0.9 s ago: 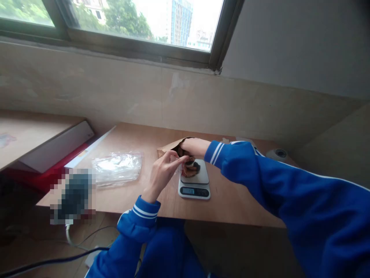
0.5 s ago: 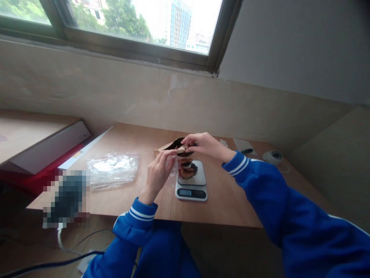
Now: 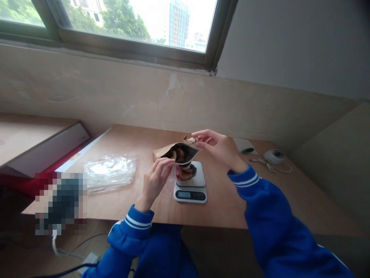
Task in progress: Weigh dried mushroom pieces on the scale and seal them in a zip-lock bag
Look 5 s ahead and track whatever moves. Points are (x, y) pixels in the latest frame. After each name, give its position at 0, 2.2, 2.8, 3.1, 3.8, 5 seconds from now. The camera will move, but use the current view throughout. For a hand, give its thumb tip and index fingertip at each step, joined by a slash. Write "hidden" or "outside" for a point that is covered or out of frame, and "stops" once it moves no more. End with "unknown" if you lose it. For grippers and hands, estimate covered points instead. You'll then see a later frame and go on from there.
brown paper pouch with red label: (173, 154) (170, 156) (170, 156) (175, 151) (174, 141) (172, 142)
clear zip-lock bag: (172, 175) (171, 180) (168, 175) (168, 167) (168, 150) (156, 173)
dark brown dried mushroom piece: hidden hidden (183, 151) (203, 157) (200, 174) (200, 175)
left hand: (170, 168)/(172, 161) (165, 171)/(165, 175) (163, 168)/(161, 172) (163, 155)/(163, 156) (165, 137)/(165, 133) (149, 166)/(145, 164)
right hand: (194, 144)/(192, 136) (167, 158)/(167, 159) (184, 152)/(183, 154) (209, 160)/(205, 160) (208, 182)/(203, 175) (187, 162)/(190, 160)

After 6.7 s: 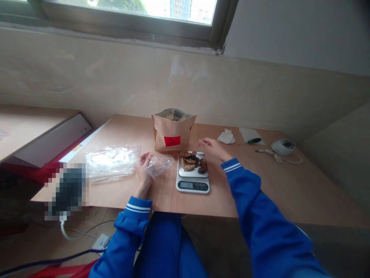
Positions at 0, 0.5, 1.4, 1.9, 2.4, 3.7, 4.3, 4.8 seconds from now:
brown paper pouch with red label: (173, 131) (173, 131) (173, 131) (173, 131) (173, 131) (170, 129) (170, 139) (171, 147)
clear zip-lock bag: (159, 164) (156, 165) (174, 194) (161, 203) (160, 153) hidden (150, 192) (154, 190)
large tan dried mushroom slice: (188, 166) (188, 166) (188, 166) (188, 166) (188, 166) (188, 113) (180, 132) hidden
left hand: (152, 156)/(148, 154) (150, 157)/(145, 155) (161, 188)/(158, 184) (141, 192)/(137, 192) (148, 140)/(150, 125) (172, 144)/(179, 132) (153, 168)/(175, 157) (160, 164)/(171, 156)
right hand: (198, 141)/(198, 148) (222, 186)/(215, 191) (185, 190)/(186, 184) (189, 184)/(184, 182) (190, 153)/(190, 154) (194, 118)/(190, 108) (181, 135)/(175, 136) (185, 152)/(182, 154)

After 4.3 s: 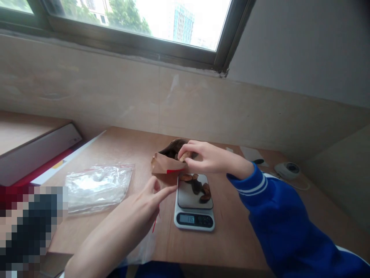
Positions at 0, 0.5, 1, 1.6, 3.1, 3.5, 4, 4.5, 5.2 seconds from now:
brown paper pouch with red label: (171, 162) (172, 171) (168, 167) (177, 152) (178, 156) (178, 156) (178, 156) (178, 156) (182, 168)
clear zip-lock bag: (143, 246) (148, 239) (150, 229) (159, 180) (158, 250) (172, 271) outside (161, 191) (158, 206)
left hand: (150, 204)/(178, 190) (159, 197)/(172, 186) (159, 190)/(169, 175) (161, 158)/(157, 136) (148, 268)/(157, 242) (150, 277)/(167, 247) (157, 254)/(162, 220) (162, 170)/(171, 145) (166, 186)/(184, 171)
right hand: (186, 162)/(179, 162) (189, 181)/(185, 182) (171, 178)/(169, 180) (188, 189)/(190, 183) (176, 265)/(168, 241) (190, 257)/(191, 261) (167, 272)/(169, 271) (209, 188)/(203, 185) (206, 188)/(203, 181)

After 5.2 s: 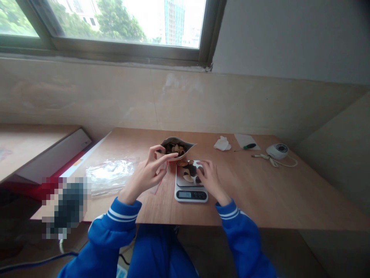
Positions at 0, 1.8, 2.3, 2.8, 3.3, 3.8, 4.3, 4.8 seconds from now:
brown paper pouch with red label: (175, 152) (164, 153) (165, 152) (165, 151) (170, 147) (172, 137) (172, 141) (172, 141)
clear zip-lock bag: (158, 180) (166, 179) (173, 171) (173, 170) (165, 167) (164, 149) (159, 157) (159, 195)
light tan dried mushroom slice: hidden hidden hidden hidden (176, 147) (197, 155) (187, 176) (186, 177)
left hand: (163, 166)/(176, 154) (165, 173)/(163, 169) (171, 173)/(171, 168) (170, 170)/(170, 164) (165, 158)/(161, 151) (161, 138)/(158, 126) (153, 151)/(148, 138) (156, 182)/(154, 176)
right hand: (198, 169)/(197, 164) (171, 159)/(171, 162) unknown

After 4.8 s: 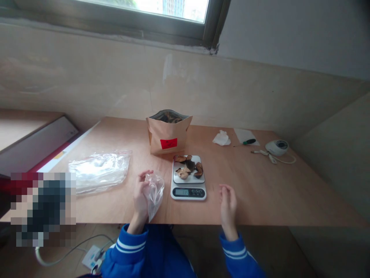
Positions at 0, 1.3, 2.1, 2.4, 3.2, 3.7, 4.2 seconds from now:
clear zip-lock bag: (154, 195) (183, 189) (180, 175) (172, 171) (161, 179) (172, 176) (172, 181)
bunch of dried mushroom pieces: (186, 162) (186, 162) (186, 162) (186, 162) (186, 162) (193, 170) (189, 165)
left hand: (150, 180)/(149, 173) (166, 186)/(164, 190) (178, 176)/(177, 168) (151, 168)/(151, 168) (146, 175)/(147, 175) (159, 172)/(159, 171) (156, 177)/(156, 178)
right hand: (224, 188)/(220, 188) (200, 183)/(194, 183) (188, 174)/(188, 174) (190, 166)/(185, 167) (188, 171)/(184, 165) (187, 171)/(182, 158) (191, 171)/(195, 166)

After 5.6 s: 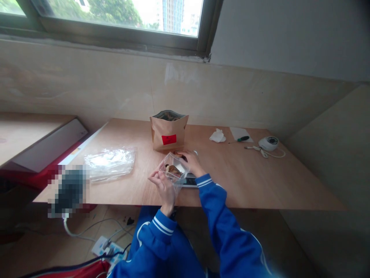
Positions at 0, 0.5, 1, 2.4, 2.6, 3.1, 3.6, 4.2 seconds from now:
clear zip-lock bag: (173, 171) (174, 171) (181, 174) (187, 181) (186, 183) (184, 182) (185, 185) (188, 185)
bunch of dried mushroom pieces: (178, 161) (175, 169) (181, 178) (187, 183) (186, 186) (184, 185) (185, 188) (188, 188)
left hand: (160, 172)/(160, 172) (161, 170)/(161, 171) (165, 176)/(165, 172) (172, 171)/(171, 170) (175, 174)/(174, 174) (170, 171)/(170, 173) (170, 173)/(167, 176) (175, 174)/(174, 175)
right hand: (181, 158)/(177, 153) (190, 157)/(187, 150) (196, 173)/(194, 169) (207, 173)/(205, 168) (204, 175)/(201, 172) (201, 177)/(199, 172) (206, 176)/(203, 173) (207, 176)/(203, 175)

